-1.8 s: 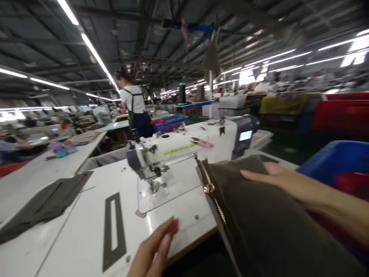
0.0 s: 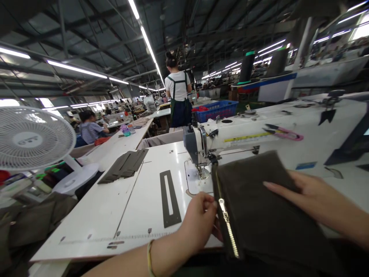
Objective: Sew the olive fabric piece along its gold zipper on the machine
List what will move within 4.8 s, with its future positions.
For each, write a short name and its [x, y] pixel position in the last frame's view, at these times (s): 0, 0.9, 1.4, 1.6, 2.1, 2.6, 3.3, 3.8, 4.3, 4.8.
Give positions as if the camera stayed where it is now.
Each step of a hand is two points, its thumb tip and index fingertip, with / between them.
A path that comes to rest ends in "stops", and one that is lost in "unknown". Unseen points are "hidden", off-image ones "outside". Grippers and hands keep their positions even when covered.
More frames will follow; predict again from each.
olive fabric piece with gold zipper: [262, 208] [234, 199] [231, 196] [231, 198] [233, 204] [223, 194] [235, 203] [228, 192] [235, 182] [241, 187]
olive slotted zipper frame strip: [170, 198] [170, 198] [170, 198] [170, 198] [170, 198] [190, 219] [187, 219] [214, 210] [206, 203] [203, 205]
left hand: [222, 200]/[221, 206] [223, 229]/[206, 180] [223, 229]/[207, 179] [222, 219]/[212, 190] [209, 254]/[200, 207] [181, 227]/[184, 214] [175, 201]/[183, 197] [204, 194]/[207, 190] [202, 192]/[207, 186] [198, 192]/[208, 185]
right hand: [255, 186]/[251, 184] [246, 185]/[246, 174] [215, 193]/[205, 179] [215, 196]/[206, 180] [212, 199]/[205, 183] [211, 195]/[202, 181] [216, 195]/[208, 188] [217, 198]/[207, 183] [218, 196]/[204, 181] [207, 199]/[206, 178]

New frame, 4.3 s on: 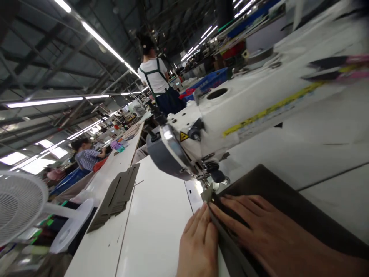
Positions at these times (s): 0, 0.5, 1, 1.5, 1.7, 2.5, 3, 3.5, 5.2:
olive fabric piece with gold zipper: [274, 223] [279, 225] [284, 232] [277, 230] [270, 221] [255, 199] [255, 201] [254, 203] [272, 220]
olive slotted zipper frame strip: [228, 239] [224, 240] [234, 238] [237, 235] [235, 227] [232, 216] [232, 216] [231, 218] [227, 212]
left hand: [215, 233]/[220, 214] [209, 230]/[220, 212] [217, 233]/[221, 215] [218, 225]/[219, 214] [215, 215]/[217, 207] [211, 207]/[216, 199] [214, 208]/[216, 197] [213, 208]/[216, 198] [224, 234]/[227, 222]
right hand: [243, 234]/[211, 211] [226, 241]/[214, 205] [246, 239]/[218, 215] [248, 237]/[215, 217] [242, 226]/[211, 210] [241, 217]/[216, 201] [240, 215]/[213, 199] [240, 216]/[210, 196] outside/[237, 269]

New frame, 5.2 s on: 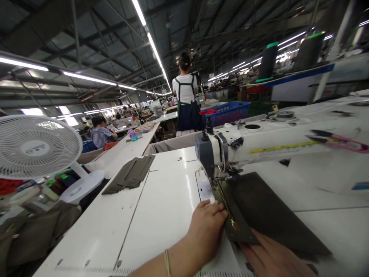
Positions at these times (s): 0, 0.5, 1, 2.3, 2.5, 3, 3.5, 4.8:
olive fabric piece with gold zipper: [266, 217] [267, 212] [257, 199] [248, 190] [248, 192] [252, 192] [249, 193] [248, 193]
olive slotted zipper frame strip: [229, 210] [229, 209] [225, 199] [223, 191] [226, 195] [226, 191] stops
left hand: [226, 221]/[230, 214] [231, 218]/[230, 212] [223, 205]/[224, 201] [215, 204]/[219, 202] [219, 202]/[226, 201] [219, 202]/[228, 200] stops

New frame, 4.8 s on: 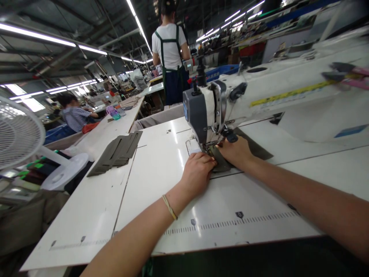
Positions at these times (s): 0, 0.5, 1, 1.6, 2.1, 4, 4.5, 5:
olive fabric piece with gold zipper: [238, 154] [236, 151] [240, 151] [232, 143] [230, 144] [242, 162] [246, 169] [249, 175]
olive slotted zipper frame strip: [214, 155] [212, 157] [213, 157] [209, 148] [209, 149] [233, 149] [233, 150] [233, 152]
left hand: [212, 167]/[218, 165] [209, 173]/[215, 169] [212, 166]/[215, 165] [206, 159]/[210, 157] [205, 160]/[208, 159] [210, 169]/[211, 177] unknown

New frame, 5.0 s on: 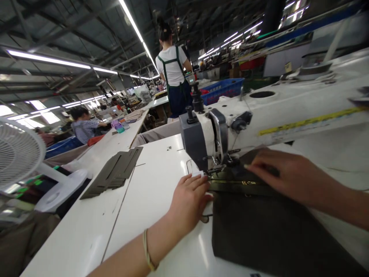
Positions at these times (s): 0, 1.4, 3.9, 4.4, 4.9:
olive fabric piece with gold zipper: [265, 219] [274, 213] [248, 233] [256, 216] [264, 201]
olive slotted zipper frame strip: [242, 184] [251, 170] [239, 202] [233, 193] [219, 197]
left hand: [212, 193]/[214, 188] [211, 187]/[215, 188] [227, 211]/[229, 196] [218, 193]/[222, 194] [213, 204]/[218, 210]
right hand: [248, 171]/[250, 174] [227, 186]/[216, 182] unknown

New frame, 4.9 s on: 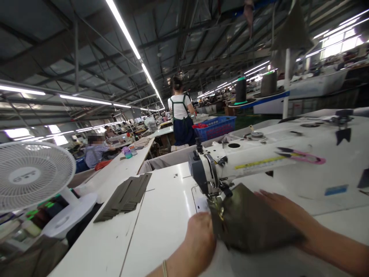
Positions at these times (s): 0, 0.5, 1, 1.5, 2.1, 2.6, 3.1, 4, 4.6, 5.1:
olive fabric piece with gold zipper: [254, 219] [252, 227] [256, 232] [254, 234] [262, 241] [259, 237] [253, 228] [242, 217] [241, 211] [246, 212]
olive slotted zipper frame strip: [221, 217] [227, 231] [231, 237] [231, 236] [236, 244] [237, 241] [231, 238] [226, 223] [225, 219] [222, 216]
left hand: [216, 222]/[220, 228] [220, 235]/[223, 223] [220, 232]/[223, 220] [215, 227]/[217, 222] [219, 219]/[224, 216] [217, 221]/[223, 217] [222, 232]/[226, 227] [218, 213]/[221, 212] [213, 210]/[216, 212] [222, 231]/[225, 223]
right hand: [255, 213]/[246, 206] [249, 192]/[243, 195] [248, 186]/[242, 192] [232, 202]/[230, 203] [229, 216]/[218, 206] [228, 215]/[218, 206] [232, 224]/[220, 213] [223, 206]/[214, 204] [218, 198]/[218, 202] [234, 245]/[221, 219]

